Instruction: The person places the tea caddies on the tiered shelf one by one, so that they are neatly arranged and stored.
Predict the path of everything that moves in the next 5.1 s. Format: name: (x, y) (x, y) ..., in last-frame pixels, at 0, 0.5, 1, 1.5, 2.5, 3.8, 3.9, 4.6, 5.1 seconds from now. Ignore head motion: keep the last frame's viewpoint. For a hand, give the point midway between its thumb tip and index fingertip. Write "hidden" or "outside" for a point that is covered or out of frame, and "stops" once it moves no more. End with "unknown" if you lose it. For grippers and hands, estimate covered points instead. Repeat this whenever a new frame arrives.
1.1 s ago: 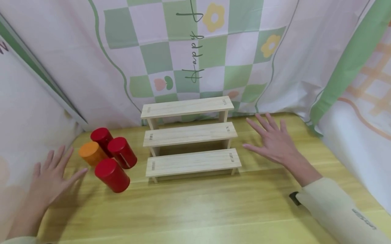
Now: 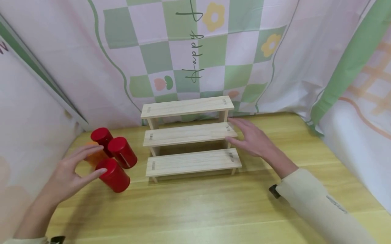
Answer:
red tea caddy: (113, 176) (113, 176) (113, 175) (115, 175) (114, 167) (126, 153) (127, 152) (143, 146) (151, 146)
left hand: (112, 160) (121, 168) (122, 170) (122, 169) (120, 158) (132, 143) (134, 142) (148, 136) (157, 134)

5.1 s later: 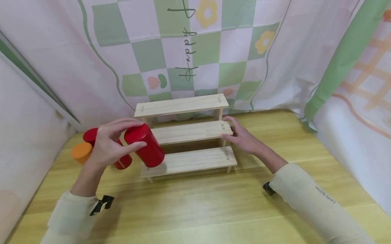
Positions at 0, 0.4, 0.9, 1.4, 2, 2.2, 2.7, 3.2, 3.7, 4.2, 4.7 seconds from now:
red tea caddy: (145, 146) (151, 142) (155, 139) (158, 136) (163, 136) (164, 136) (168, 131) (171, 132) (180, 129) (191, 124) (199, 120)
left hand: (151, 133) (157, 130) (162, 127) (165, 124) (172, 122) (173, 121) (176, 118) (180, 117) (189, 115) (202, 109) (212, 105)

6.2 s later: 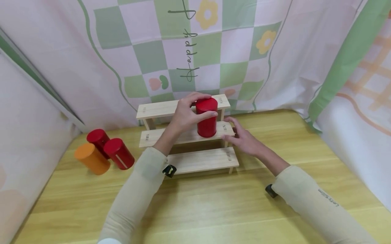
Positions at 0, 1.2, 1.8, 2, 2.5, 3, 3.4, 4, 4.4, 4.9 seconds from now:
left hand: (221, 104) (195, 106) (168, 116) (160, 121) (145, 129) (132, 135) (127, 139) (127, 144) (127, 144) (129, 141)

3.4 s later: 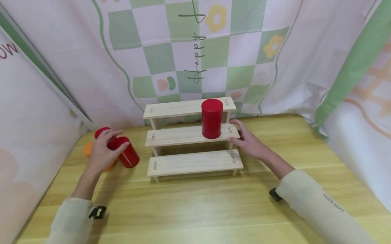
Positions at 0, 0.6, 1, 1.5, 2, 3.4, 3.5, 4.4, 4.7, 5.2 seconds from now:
red tea caddy with gold seam: (125, 152) (125, 152) (125, 153) (128, 150) (128, 148) (128, 140) (128, 139) (129, 134) (132, 133) (142, 129)
left hand: (134, 138) (134, 142) (133, 143) (135, 140) (136, 139) (134, 130) (133, 129) (134, 122) (139, 120) (148, 116)

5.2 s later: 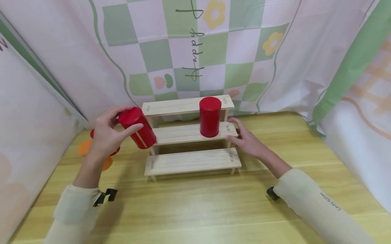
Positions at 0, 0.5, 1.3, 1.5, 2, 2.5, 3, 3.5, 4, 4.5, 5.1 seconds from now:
red tea caddy with gold seam: (138, 128) (147, 126) (159, 123) (161, 122) (161, 122) (163, 122) stops
left hand: (145, 115) (154, 113) (168, 112) (169, 111) (170, 110) (173, 110) (174, 110) (174, 110) (165, 111) (146, 117) (118, 127)

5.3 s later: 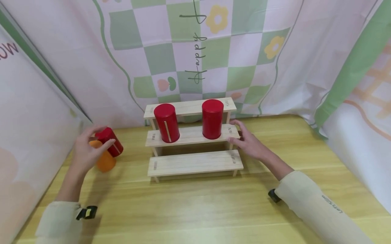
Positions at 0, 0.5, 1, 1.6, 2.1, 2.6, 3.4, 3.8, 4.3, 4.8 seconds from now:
orange tea caddy: (100, 157) (100, 157) (100, 157) (100, 156) (102, 157) (105, 156) (113, 151) (117, 149) (120, 150) (133, 153)
left hand: (118, 134) (110, 142) (107, 146) (106, 146) (108, 146) (110, 144) (119, 141) (123, 140) (126, 140) (139, 143)

